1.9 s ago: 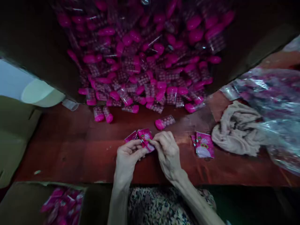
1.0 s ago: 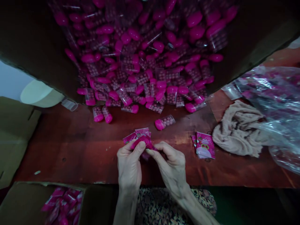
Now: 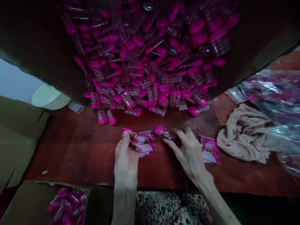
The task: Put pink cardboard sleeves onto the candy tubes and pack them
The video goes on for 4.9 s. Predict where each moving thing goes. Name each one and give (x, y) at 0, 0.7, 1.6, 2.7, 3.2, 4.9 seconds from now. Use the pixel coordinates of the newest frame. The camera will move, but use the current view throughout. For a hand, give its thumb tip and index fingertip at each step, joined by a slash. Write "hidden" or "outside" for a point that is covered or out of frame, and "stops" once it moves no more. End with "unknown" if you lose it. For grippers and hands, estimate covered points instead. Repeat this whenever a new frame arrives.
pink printed sleeve: (134, 138) (141, 135) (147, 132) (142, 139) (144, 137) (153, 136)
pink-capped candy tube: (165, 133) (160, 146) (164, 148) (161, 150) (164, 148) (174, 153)
left hand: (127, 130)/(130, 133) (136, 129)/(140, 130) (154, 133)/(159, 132) (153, 140)/(159, 137) (155, 136)/(160, 135) (159, 143)/(173, 141)
right hand: (167, 137)/(170, 131) (164, 152)/(168, 145) (163, 153)/(168, 147) (161, 156)/(166, 149) (163, 155)/(169, 146) (172, 163)/(178, 149)

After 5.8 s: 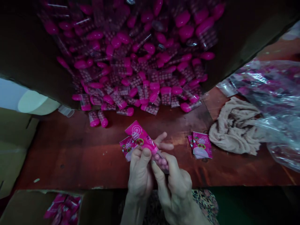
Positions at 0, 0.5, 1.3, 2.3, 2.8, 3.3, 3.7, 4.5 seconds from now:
pink printed sleeve: (141, 137) (132, 151) (128, 151) (120, 159) hidden hidden hidden hidden
pink-capped candy tube: (158, 157) (157, 171) (154, 171) (126, 164) hidden hidden hidden hidden
left hand: (146, 146)/(160, 146) (140, 163)/(154, 153) (135, 163)/(147, 150) (126, 168)/(135, 167) (82, 187)/(86, 177) (129, 156)/(130, 150) (124, 154)/(125, 149) (131, 146)/(125, 140)
right hand: (156, 165)/(152, 156) (155, 177)/(148, 171) (150, 178)/(150, 181) (128, 178)/(125, 187) (235, 137)/(233, 131) (138, 142)/(139, 144) (143, 142)/(138, 143) (149, 140)/(145, 140)

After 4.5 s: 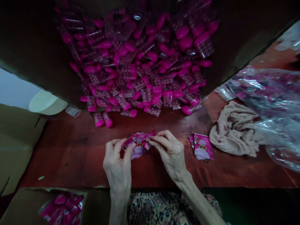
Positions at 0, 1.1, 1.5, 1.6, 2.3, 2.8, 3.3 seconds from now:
pink printed sleeve: (140, 141) (126, 134) (124, 126) (121, 123) (114, 117) (126, 111) (133, 112)
pink-capped candy tube: hidden hidden hidden hidden (139, 131) (150, 128) (151, 127)
left hand: (135, 144)/(130, 138) (129, 129)/(128, 131) (122, 118)/(119, 122) (119, 117)/(117, 121) (118, 113)/(123, 119) (136, 117)/(140, 117) (142, 117)/(144, 116)
right hand: (152, 139)/(149, 139) (139, 128)/(143, 145) (155, 104)/(156, 97) (153, 105)/(156, 100) (135, 134)/(142, 129) (145, 132)/(149, 124) (148, 133)/(151, 123)

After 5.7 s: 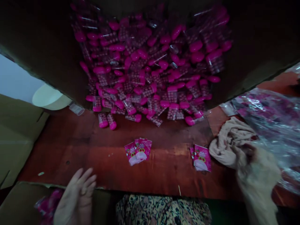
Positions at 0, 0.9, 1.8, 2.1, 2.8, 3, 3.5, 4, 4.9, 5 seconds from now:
pink printed sleeve: (141, 149) (136, 149) (137, 149) (133, 144) (134, 135) (136, 134) (139, 133) (137, 144) (138, 148) (138, 146)
pink-capped candy tube: (155, 119) (155, 119) (155, 119) (155, 119) (153, 146) (153, 147) (154, 151) (160, 168) (161, 177) (160, 175)
right hand: (241, 144)/(241, 140) (141, 152)/(136, 149) (144, 151)/(141, 158) (157, 124)/(157, 121) (158, 155)/(160, 149) (159, 156)/(161, 149) (157, 160)/(161, 153) (167, 179)/(168, 174) (163, 186)/(168, 183) (160, 184)/(167, 181)

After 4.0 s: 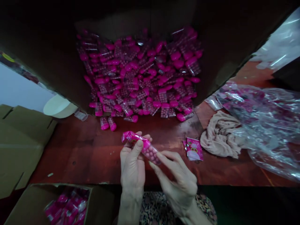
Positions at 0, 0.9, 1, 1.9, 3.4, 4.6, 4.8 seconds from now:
pink printed sleeve: (134, 139) (134, 141) (134, 140) (124, 140) (133, 142) (130, 142) (130, 141)
pink-capped candy tube: (150, 151) (149, 154) (148, 153) (135, 153) (144, 141) (143, 144) (141, 145)
left hand: (142, 138)/(139, 134) (146, 143)/(151, 145) (145, 142)/(151, 145) (130, 142)/(137, 138) (125, 136)/(123, 130) (133, 138)/(132, 136) (130, 138)/(132, 138)
right hand: (157, 161)/(156, 153) (153, 166)/(154, 157) (152, 165)/(153, 156) (138, 163)/(140, 151) (139, 142)/(136, 133) (141, 148)/(142, 132) (140, 147)/(143, 131)

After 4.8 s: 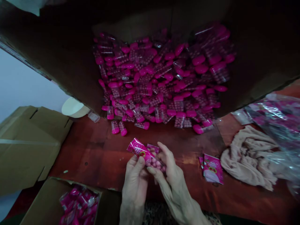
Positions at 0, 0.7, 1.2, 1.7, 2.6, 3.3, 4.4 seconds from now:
pink printed sleeve: (140, 151) (145, 153) (65, 190) hidden hidden hidden hidden
pink-capped candy tube: (154, 162) (149, 159) (63, 190) hidden hidden hidden hidden
pink printed sleeve: hidden hidden (142, 158) (141, 158) (147, 156) (132, 154) hidden
left hand: (143, 154)/(144, 152) (144, 155)/(151, 149) (88, 185)/(93, 175) (142, 160)/(140, 153) (148, 152)/(148, 150) (130, 149)/(131, 150) (156, 107)/(152, 112)
right hand: (153, 164)/(156, 145) (149, 169)/(144, 163) (191, 176)/(190, 163) unknown

